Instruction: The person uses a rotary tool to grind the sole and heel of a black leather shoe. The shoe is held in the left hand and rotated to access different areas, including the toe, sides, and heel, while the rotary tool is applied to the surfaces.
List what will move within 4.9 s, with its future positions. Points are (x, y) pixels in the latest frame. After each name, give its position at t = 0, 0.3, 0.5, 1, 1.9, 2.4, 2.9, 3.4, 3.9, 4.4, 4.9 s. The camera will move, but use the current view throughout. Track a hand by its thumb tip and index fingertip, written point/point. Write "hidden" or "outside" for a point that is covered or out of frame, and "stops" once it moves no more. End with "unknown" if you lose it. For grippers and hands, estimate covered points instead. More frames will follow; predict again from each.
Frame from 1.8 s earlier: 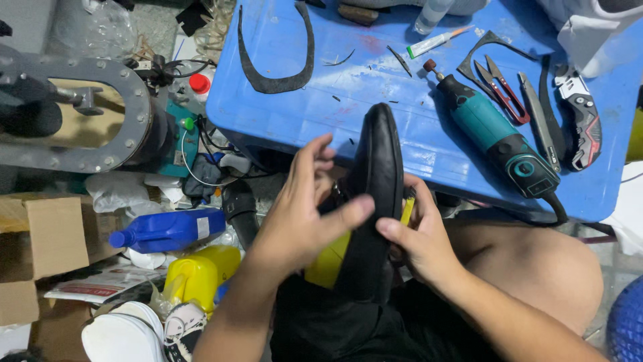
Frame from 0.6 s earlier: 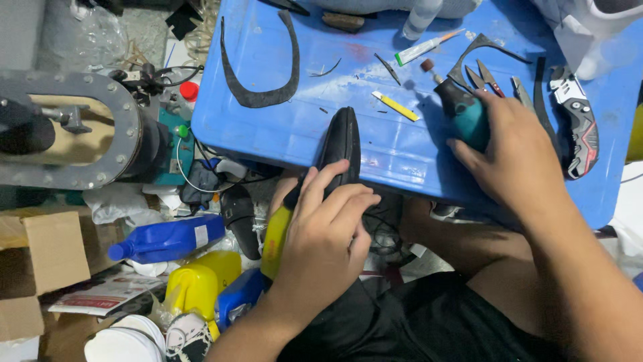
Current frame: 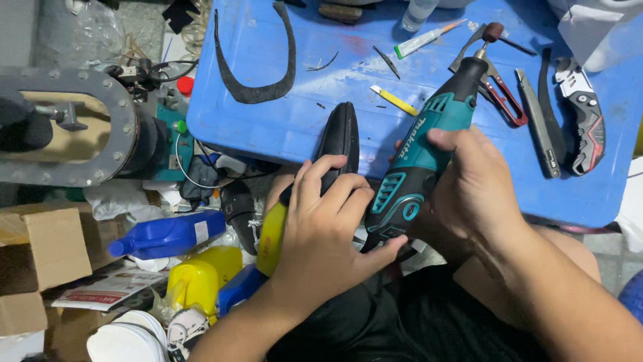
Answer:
black leather shoe on yellow last: (321, 186) (319, 193) (313, 205) (291, 189) stops
teal and black rotary tool: (427, 149) (426, 152) (463, 152) (453, 218) (423, 220) (422, 220) (422, 223) (425, 218) (413, 216) stops
left hand: (402, 246)/(373, 197) (404, 251)/(373, 200) (356, 243)/(296, 163) (308, 227)/(316, 148) (307, 236)/(320, 160) (308, 236)/(321, 160) (307, 236)/(321, 160) (305, 237)/(318, 159) (299, 231)/(315, 154) stops
right hand: (440, 132)/(427, 119) (444, 147)/(431, 119) (468, 151)/(465, 116) (434, 228)/(448, 178) (402, 234)/(408, 185) (400, 234)/(406, 184) (398, 239)/(405, 187) (407, 230)/(416, 182) (394, 229)/(403, 181) (394, 233)/(405, 181) (393, 235)/(403, 183)

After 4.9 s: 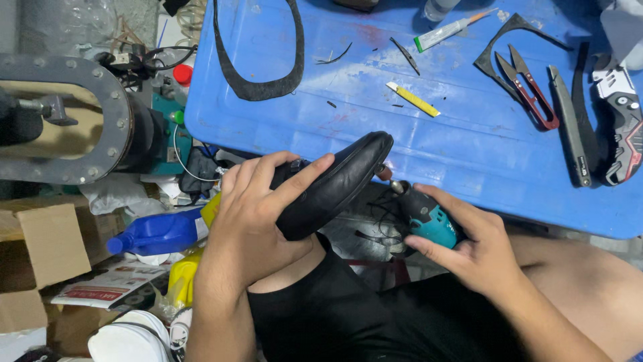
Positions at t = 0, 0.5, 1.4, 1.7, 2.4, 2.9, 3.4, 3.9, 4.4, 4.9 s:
teal and black rotary tool: (438, 229) (441, 234) (433, 239) (434, 235) (425, 246) (433, 238) (431, 242) stops
right hand: (410, 243)/(422, 187) (410, 246)/(422, 191) (405, 254)/(417, 195) (407, 249)/(419, 193) (398, 261)/(408, 204) (407, 252)/(419, 195) (404, 255)/(415, 198) stops

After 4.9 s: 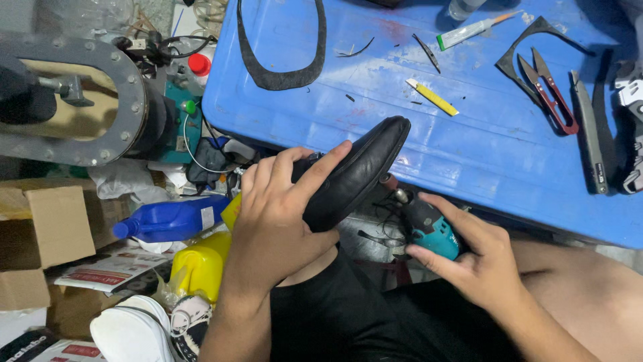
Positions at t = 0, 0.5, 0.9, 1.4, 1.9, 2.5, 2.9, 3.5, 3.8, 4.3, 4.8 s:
black leather shoe on yellow last: (321, 187) (322, 188) (323, 187) (323, 187) (322, 187) (323, 188) (324, 188) (323, 188) (323, 188) (322, 188) (296, 194)
teal and black rotary tool: (440, 240) (434, 247) (443, 238) (434, 251) (434, 249) (430, 250) (435, 246) (441, 240) (439, 242) (433, 249) (457, 232)
left hand: (333, 234)/(347, 147) (334, 234)/(348, 148) (335, 234)/(347, 147) (334, 234)/(348, 147) (334, 232)/(348, 146) (334, 234)/(348, 146) (336, 235)/(348, 147) (334, 235)/(348, 149) (335, 234)/(347, 148) (330, 238)/(346, 147) (294, 234)/(334, 154)
right hand: (412, 252)/(426, 195) (407, 257)/(421, 200) (414, 251)/(429, 194) (405, 263)/(420, 205) (407, 259)/(423, 202) (404, 262)/(418, 204) (407, 258)/(422, 198) (413, 252)/(430, 194) (411, 255)/(427, 195) (405, 262)/(420, 204) (440, 245)/(458, 192)

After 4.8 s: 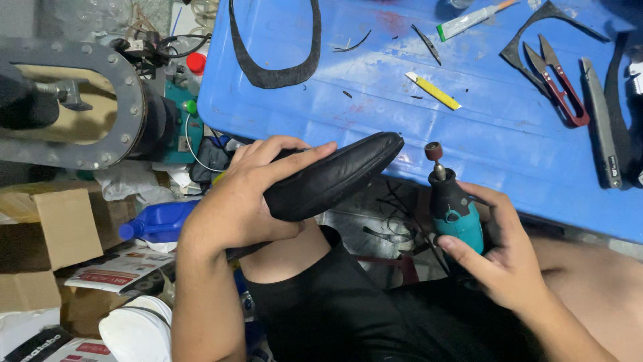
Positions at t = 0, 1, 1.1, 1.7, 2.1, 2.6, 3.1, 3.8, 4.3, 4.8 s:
teal and black rotary tool: (460, 229) (453, 222) (445, 231) (444, 229) (444, 231) (465, 224) (458, 227) (442, 242) (449, 229) (448, 221)
left hand: (293, 233)/(331, 152) (300, 239)/(334, 153) (300, 238)/(335, 153) (301, 237)/(334, 152) stops
right hand: (443, 243)/(461, 188) (432, 237)/(447, 176) (426, 246)/(438, 183) (423, 245)/(438, 183) (424, 247)/(438, 185) (441, 239)/(457, 177) (435, 245)/(451, 182) (423, 256)/(434, 195) (427, 246)/(446, 184) (426, 236)/(445, 178)

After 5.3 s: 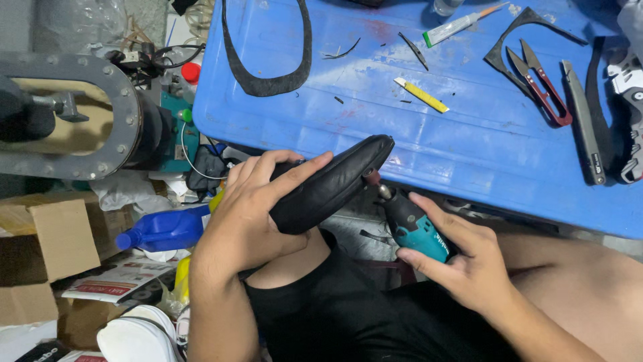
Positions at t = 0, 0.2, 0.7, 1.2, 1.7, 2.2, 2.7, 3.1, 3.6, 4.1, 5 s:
black leather shoe on yellow last: (293, 199) (293, 199) (294, 200) (296, 201) (331, 214) (398, 222) (397, 228) (390, 237) (333, 231) (262, 251) (347, 129)
teal and black rotary tool: (425, 240) (432, 228) (438, 222) (426, 238) (508, 215) (537, 234) (549, 227) (531, 232) (434, 253) (393, 255) (465, 231)
left hand: (301, 243)/(328, 159) (301, 244)/(327, 159) (302, 244)/(329, 159) (304, 242)/(325, 158) (344, 248)/(367, 191) (410, 265)/(434, 220) (405, 274)/(434, 226) (380, 276)/(404, 213) (345, 243)/(313, 200) (224, 291)/(191, 240) (336, 211)/(288, 159)
right hand: (404, 256)/(416, 196) (413, 244)/(427, 185) (419, 238)/(433, 179) (405, 253)/(419, 193) (473, 224)/(495, 181) (464, 263)/(523, 193) (498, 232)/(533, 186) (495, 241)/(514, 190) (400, 268)/(414, 216) (374, 268)/(379, 235) (449, 247)/(467, 192)

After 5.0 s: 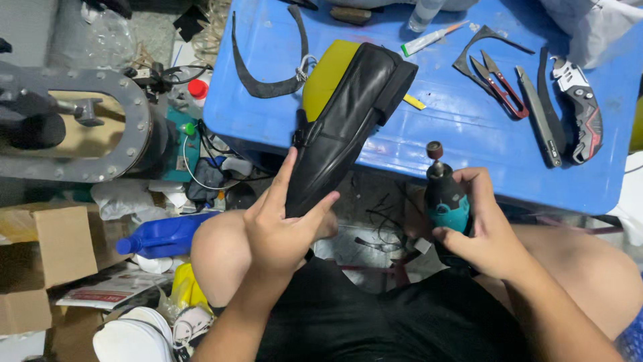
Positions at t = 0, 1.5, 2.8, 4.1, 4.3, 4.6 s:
teal and black rotary tool: (450, 216) (433, 206) (429, 210) (442, 212) (434, 207) (426, 220)
left hand: (334, 196)/(293, 147) (347, 204)/(318, 162) stops
right hand: (436, 232)/(450, 181) (416, 223)/(419, 171) (412, 229)/(414, 174) (425, 229)/(429, 175) (418, 225)/(422, 173) (411, 240)/(414, 182)

